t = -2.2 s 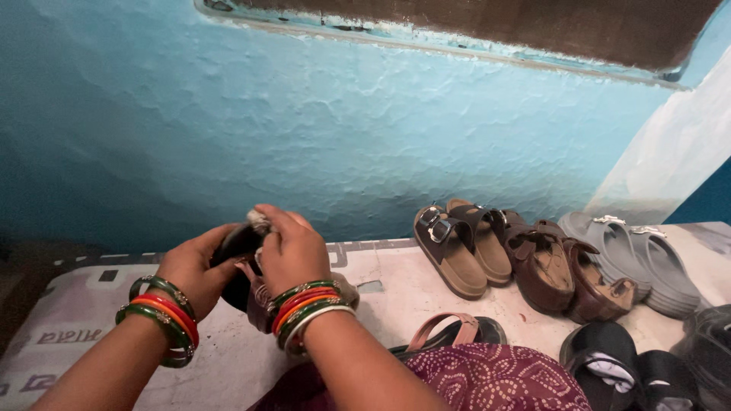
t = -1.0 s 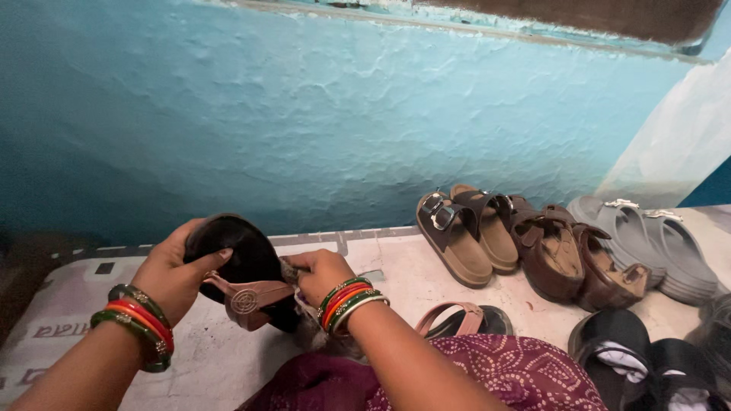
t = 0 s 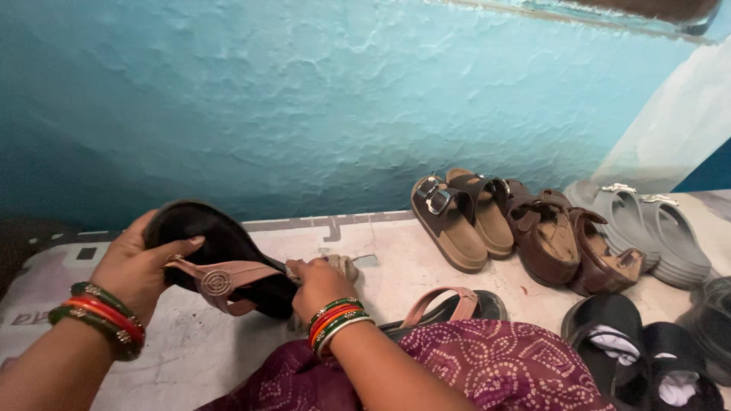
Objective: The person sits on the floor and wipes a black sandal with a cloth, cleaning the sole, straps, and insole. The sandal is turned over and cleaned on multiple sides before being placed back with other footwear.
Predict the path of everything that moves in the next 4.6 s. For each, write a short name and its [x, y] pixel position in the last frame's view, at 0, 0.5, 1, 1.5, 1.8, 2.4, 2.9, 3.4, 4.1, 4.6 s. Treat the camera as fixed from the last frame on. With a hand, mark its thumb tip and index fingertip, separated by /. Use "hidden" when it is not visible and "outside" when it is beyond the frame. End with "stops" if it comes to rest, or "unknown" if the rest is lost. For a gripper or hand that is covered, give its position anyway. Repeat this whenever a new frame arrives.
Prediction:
black sandal with pink straps: [226, 263] [226, 265] [225, 266] [225, 267] [230, 262] [250, 260] [263, 260] [266, 259] [257, 257] [259, 252]
beige and purple cloth: [340, 272] [340, 273] [342, 275] [332, 270] [300, 304] [281, 217] [293, 239] [274, 211] [304, 324] [312, 272]
left hand: [199, 238]/[196, 215] [203, 240]/[197, 216] [205, 242]/[195, 218] [204, 240]/[199, 217] [209, 236]/[201, 213] [235, 227]/[242, 204] [255, 229]/[258, 208] [254, 234]/[264, 202] [242, 226]/[246, 202] [249, 219]/[230, 162]
right hand: [306, 287]/[288, 263] [301, 290]/[282, 265] [295, 281]/[273, 258] [306, 289]/[288, 268] [299, 275]/[274, 254] [299, 224]/[280, 175] [305, 233]/[278, 195] [298, 220]/[258, 181] [310, 268]/[292, 247] [322, 221]/[317, 202]

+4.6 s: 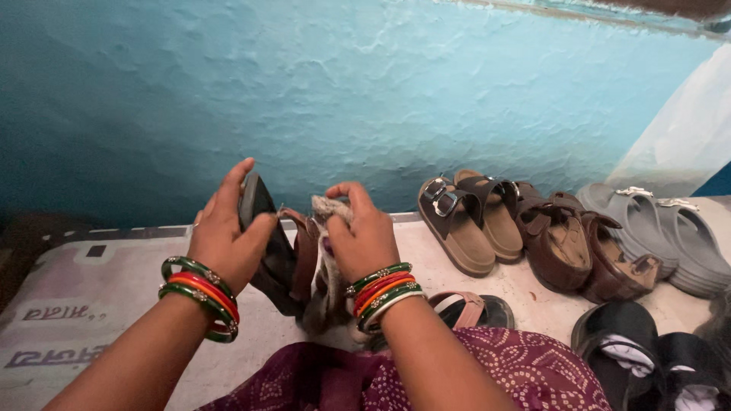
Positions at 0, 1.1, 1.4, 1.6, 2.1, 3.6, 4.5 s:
black sandal with pink straps: [275, 247] [295, 252] [289, 243] [285, 234] [297, 247] [256, 228] [222, 246]
beige and purple cloth: [327, 268] [298, 186] [302, 189] [299, 207] [311, 200] [351, 274] [340, 280]
left hand: [266, 214]/[247, 157] [284, 184]/[303, 169] [278, 174]/[293, 164] [273, 171]/[286, 161] [289, 181]/[300, 167] [263, 204]/[201, 193] [248, 230]/[156, 242]
right hand: [337, 217]/[332, 198] [312, 199]/[298, 168] [307, 214]/[291, 182] [307, 230]/[288, 213] [320, 204]/[308, 176] [283, 252]/[264, 242] [266, 273]/[251, 251]

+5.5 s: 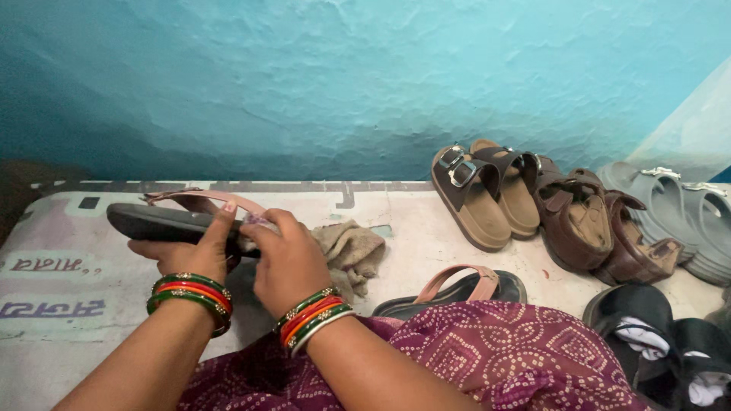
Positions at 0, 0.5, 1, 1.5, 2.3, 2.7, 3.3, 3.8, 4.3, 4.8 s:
black sandal with pink straps: [196, 224] [196, 229] [199, 231] [214, 227] [216, 224] [221, 227] [215, 227] [205, 234] [203, 221] [243, 194]
beige and purple cloth: [345, 253] [352, 252] [355, 251] [357, 251] [355, 249] [358, 250] [356, 254] [357, 248] [355, 249] [316, 242]
left hand: [234, 211]/[122, 246] [228, 213]/[132, 253] [225, 215]/[138, 240] [266, 240]/[187, 244] [272, 233]/[191, 246] [272, 238]/[191, 245] [265, 220]/[258, 237] [252, 213]/[266, 220] [239, 198]/[252, 204] [274, 199]/[287, 201]
right hand: [266, 252]/[246, 228] [288, 249]/[271, 229] [293, 256]/[279, 225] [300, 256]/[287, 230] [276, 258]/[268, 222] [311, 253]/[302, 225] [319, 245]/[309, 219] [314, 213]/[323, 194] [278, 227]/[281, 180] [322, 183]/[316, 162]

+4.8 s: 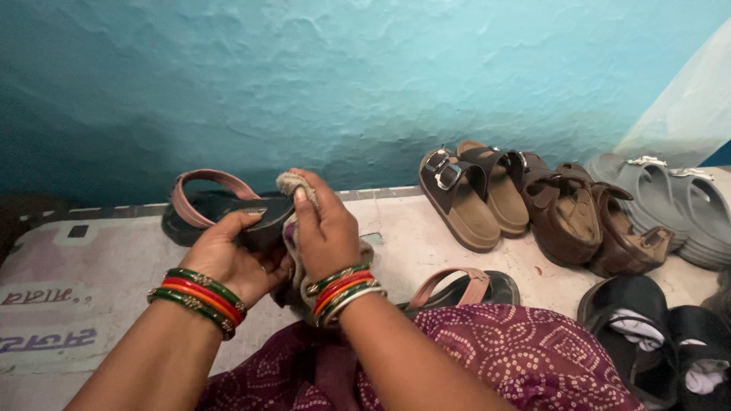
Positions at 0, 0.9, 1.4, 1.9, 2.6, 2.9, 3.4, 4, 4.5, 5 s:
black sandal with pink straps: [226, 210] [238, 201] [251, 204] [247, 202] [248, 225] stops
beige and purple cloth: [299, 253] [339, 258] [286, 260] [340, 260] [288, 255] [279, 254] [334, 261] stops
left hand: [256, 213]/[271, 214] [237, 211]/[253, 214] [229, 223]/[242, 230] [220, 223]/[235, 223] [242, 241]/[239, 228] [242, 246]/[231, 235] [237, 268]/[221, 241] [236, 276]/[225, 250] [227, 276]/[225, 248] [222, 276]/[226, 250]
right hand: [301, 194]/[295, 174] [271, 210]/[268, 185] [276, 201]/[268, 174] [269, 227]/[256, 184] [289, 206]/[291, 194] [267, 213]/[270, 188] [258, 281]/[240, 247] [244, 253]/[240, 220] [250, 288]/[227, 262] [249, 276]/[230, 246]

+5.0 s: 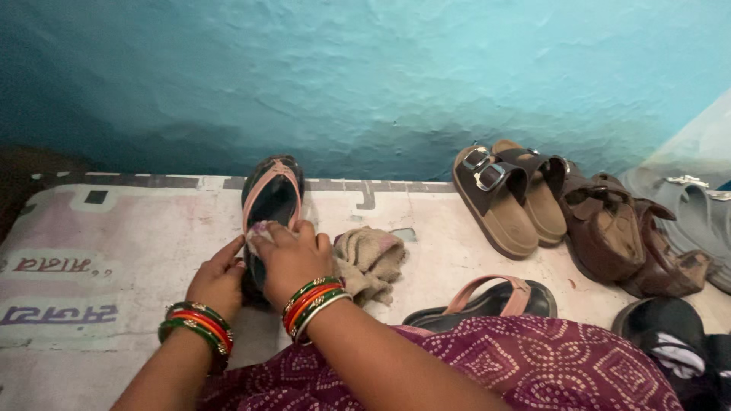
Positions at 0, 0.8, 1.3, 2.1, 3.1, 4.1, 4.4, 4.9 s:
black sandal with pink straps: [270, 217] [266, 213] [277, 215] [274, 202] [278, 219] [273, 226] [267, 231] [266, 231]
beige and purple cloth: [363, 263] [356, 257] [355, 263] [359, 246] [365, 260] [370, 267] [380, 273] [423, 264]
left hand: [239, 266]/[243, 238] [238, 264]/[242, 238] [237, 257]/[240, 231] [250, 268]/[242, 230] [232, 260]/[241, 235] [228, 255]/[238, 231] [241, 266]/[230, 241] [272, 283]/[230, 283]
right hand: [273, 271]/[254, 235] [259, 237]/[272, 211] [260, 259]/[259, 234] [261, 220]/[280, 203] [282, 274]/[253, 242] [283, 319]/[245, 304] [293, 313]/[274, 308] [287, 318]/[299, 299]

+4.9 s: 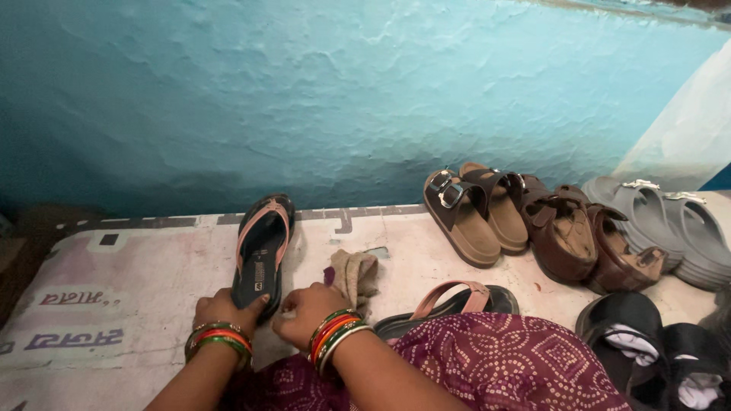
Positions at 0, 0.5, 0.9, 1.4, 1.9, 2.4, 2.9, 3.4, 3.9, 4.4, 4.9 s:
black sandal with pink straps: [263, 253] [271, 250] [272, 248] [323, 205] [429, 187] [480, 222] [504, 235] [517, 239] [516, 238] [518, 237] [506, 248]
black sandal with pink straps: [450, 307] [450, 307] [450, 307] [450, 307] [450, 307] [450, 307] [450, 307] [450, 307] [450, 307] [472, 287] [400, 286]
left hand: [269, 299]/[234, 302] [267, 300]/[236, 283] [255, 284]/[243, 272] [300, 266]/[287, 248] [404, 236]/[389, 214] [462, 232]/[447, 216] [480, 254]/[476, 228] [493, 257]/[487, 233] [492, 270]/[477, 259] [458, 269]/[462, 268] [385, 253]/[382, 246]
right hand: [278, 324]/[290, 309] [278, 312]/[278, 277] [282, 279]/[297, 257] [326, 227]/[343, 208] [429, 205]/[430, 199] [490, 229]/[488, 229] [509, 233]/[513, 246] [528, 237]/[522, 243] [526, 242]/[522, 247] [527, 243]/[525, 244] [518, 252]/[517, 250]

